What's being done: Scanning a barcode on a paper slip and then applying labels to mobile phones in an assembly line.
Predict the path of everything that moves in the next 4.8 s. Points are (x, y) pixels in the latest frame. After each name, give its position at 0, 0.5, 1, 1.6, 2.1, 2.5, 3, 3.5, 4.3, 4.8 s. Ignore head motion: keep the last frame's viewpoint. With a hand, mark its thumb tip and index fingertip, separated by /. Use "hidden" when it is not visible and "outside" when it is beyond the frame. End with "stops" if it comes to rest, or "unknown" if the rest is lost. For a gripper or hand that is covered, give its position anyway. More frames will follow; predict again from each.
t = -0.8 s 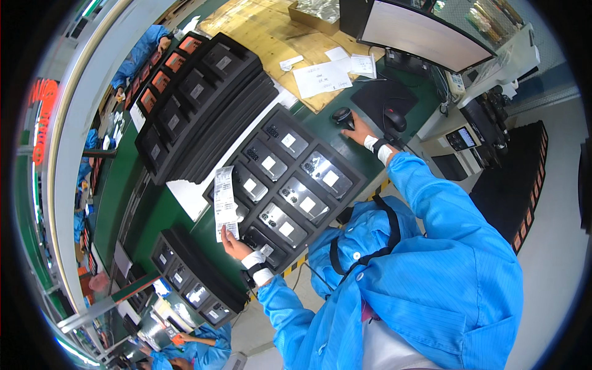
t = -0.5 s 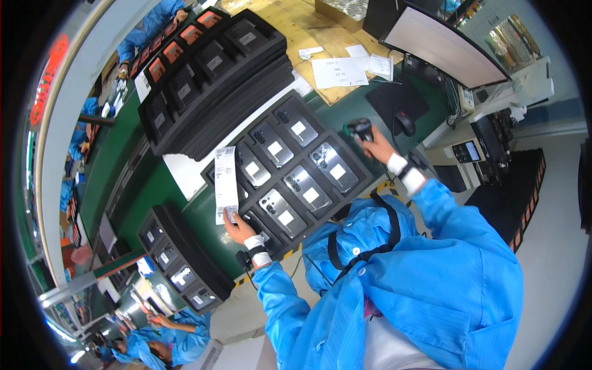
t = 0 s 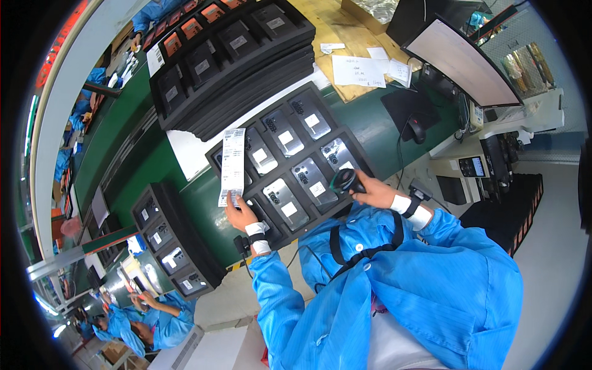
black handheld barcode scanner: (345, 181) (301, 208) (280, 222) (310, 180) (346, 144) (270, 229) (276, 217) (368, 124) (372, 129) (372, 129)
long white barcode label strip: (232, 167) (233, 168) (232, 173) (233, 174) (234, 170) (235, 172) (235, 172) (231, 173) (311, 184) (326, 184)
left hand: (237, 197)/(229, 193) (230, 199)/(227, 191) (227, 205)/(225, 196) (232, 205)/(227, 198) (231, 203)/(226, 196) (232, 203)/(226, 196) (231, 204)/(225, 197) (225, 206)/(220, 198) (272, 200)/(263, 184) (324, 177)/(322, 174)
right hand: (353, 196)/(350, 171) (315, 217)/(302, 190) (296, 230)/(281, 206) (320, 192)/(315, 173) (352, 161)/(352, 139) (286, 235)/(269, 210) (294, 225)/(279, 201) (370, 135)/(374, 117) (350, 178)/(347, 170) (342, 176)/(338, 171)

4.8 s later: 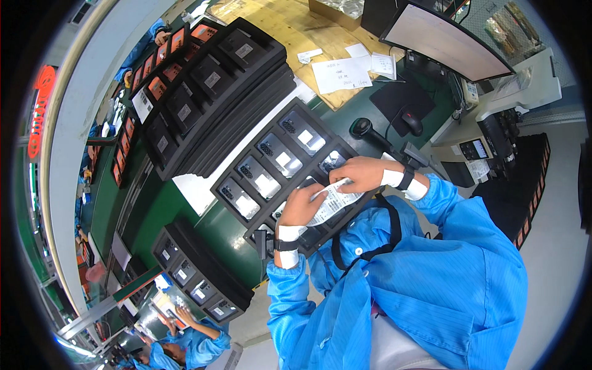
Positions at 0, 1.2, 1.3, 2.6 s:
long white barcode label strip: (328, 201) (315, 159) (316, 155) (303, 151)
small white barcode label: hidden (347, 136) (346, 131) (299, 115)
left hand: (326, 194)/(323, 191) (319, 146)/(318, 141) (319, 143)/(319, 138) (305, 144)/(304, 141)
right hand: (342, 191)/(338, 186) (354, 133)/(351, 130) (353, 130)/(350, 127) (307, 126)/(302, 115)

